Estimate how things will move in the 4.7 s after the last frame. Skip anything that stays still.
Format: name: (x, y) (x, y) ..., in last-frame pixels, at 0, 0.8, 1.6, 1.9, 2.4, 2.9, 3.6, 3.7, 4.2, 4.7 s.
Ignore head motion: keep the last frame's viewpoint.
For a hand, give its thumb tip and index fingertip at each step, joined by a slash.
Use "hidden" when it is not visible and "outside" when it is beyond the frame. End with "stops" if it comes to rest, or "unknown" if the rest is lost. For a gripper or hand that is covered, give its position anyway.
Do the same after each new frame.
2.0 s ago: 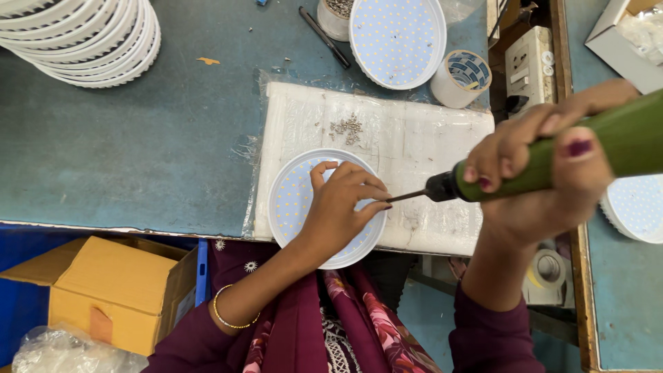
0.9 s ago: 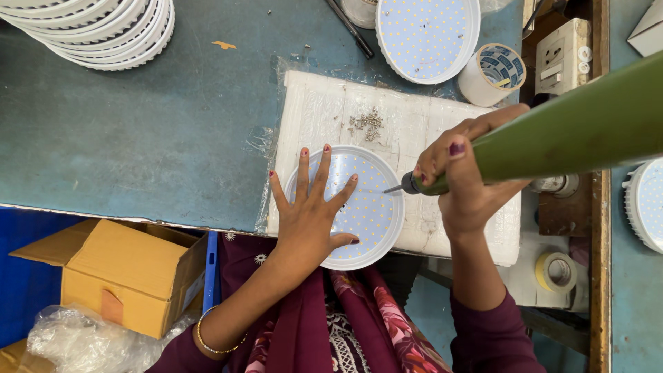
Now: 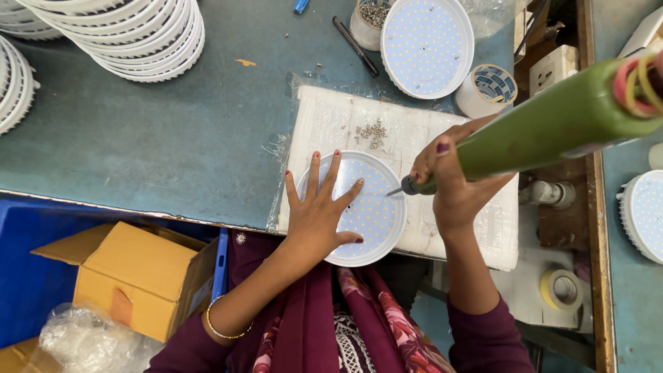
green electric screwdriver: (534, 130) (603, 125) (543, 142) (529, 141) (529, 148) (532, 170) (529, 146) (526, 152) (514, 141) (519, 126)
left hand: (358, 244)/(363, 182) (370, 245)/(367, 181) (370, 253)/(373, 189) (370, 255)/(374, 189) (369, 252)/(376, 189) (370, 253)/(376, 190) (370, 250)/(375, 188) stops
right hand: (447, 135)/(465, 125) outside/(579, 113) (607, 186)/(499, 141) (590, 190)/(489, 139) (573, 192)/(487, 140) (587, 246)/(488, 167) (560, 203)/(476, 143) (548, 211)/(465, 147) (529, 194)/(456, 144) (519, 167)/(468, 122)

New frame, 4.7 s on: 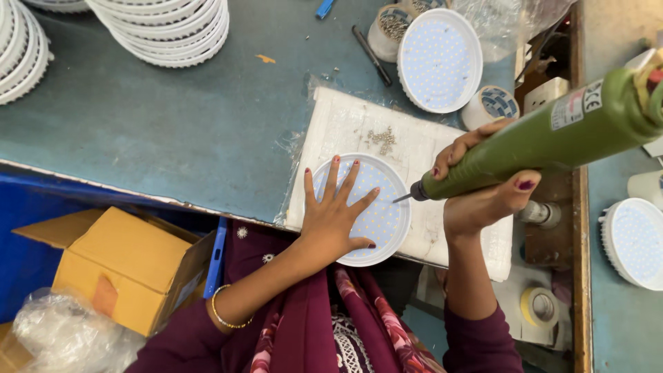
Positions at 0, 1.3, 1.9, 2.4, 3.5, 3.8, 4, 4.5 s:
green electric screwdriver: (528, 143) (449, 131) (457, 169) (602, 163) (596, 198) (606, 218) (603, 220) (595, 214)
left hand: (369, 249)/(376, 192) (342, 245)/(355, 184) (359, 252)/(368, 191) (349, 174)/(352, 159) (345, 150)/(350, 142) (373, 234)/(373, 231) (377, 242)/(384, 237) (380, 246)/(394, 223)
right hand: (528, 180)/(478, 136) (448, 180)/(410, 150) (448, 193)/(418, 159) (627, 213)/(526, 162) (657, 250)/(537, 188) outside/(560, 190) outside/(553, 189) (655, 274)/(517, 207)

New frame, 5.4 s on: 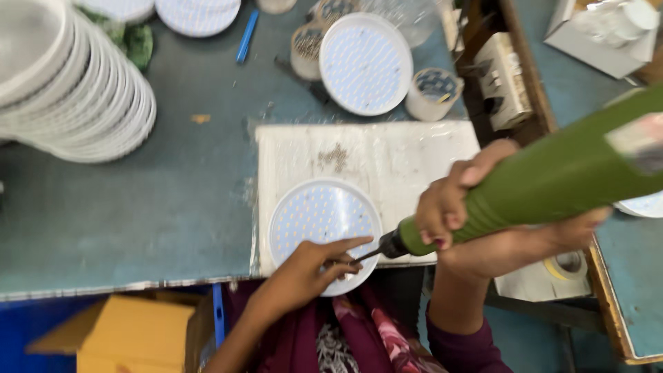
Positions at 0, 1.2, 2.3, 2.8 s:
green electric screwdriver: (539, 181) (534, 276) (519, 220) (524, 210)
left hand: (349, 270)/(369, 235) (340, 276)/(334, 211) (317, 172)/(315, 161) (323, 157)/(319, 155)
right hand: (616, 228)/(474, 193) (551, 272)/(494, 277) (629, 249)/(537, 201) (621, 226)/(545, 203)

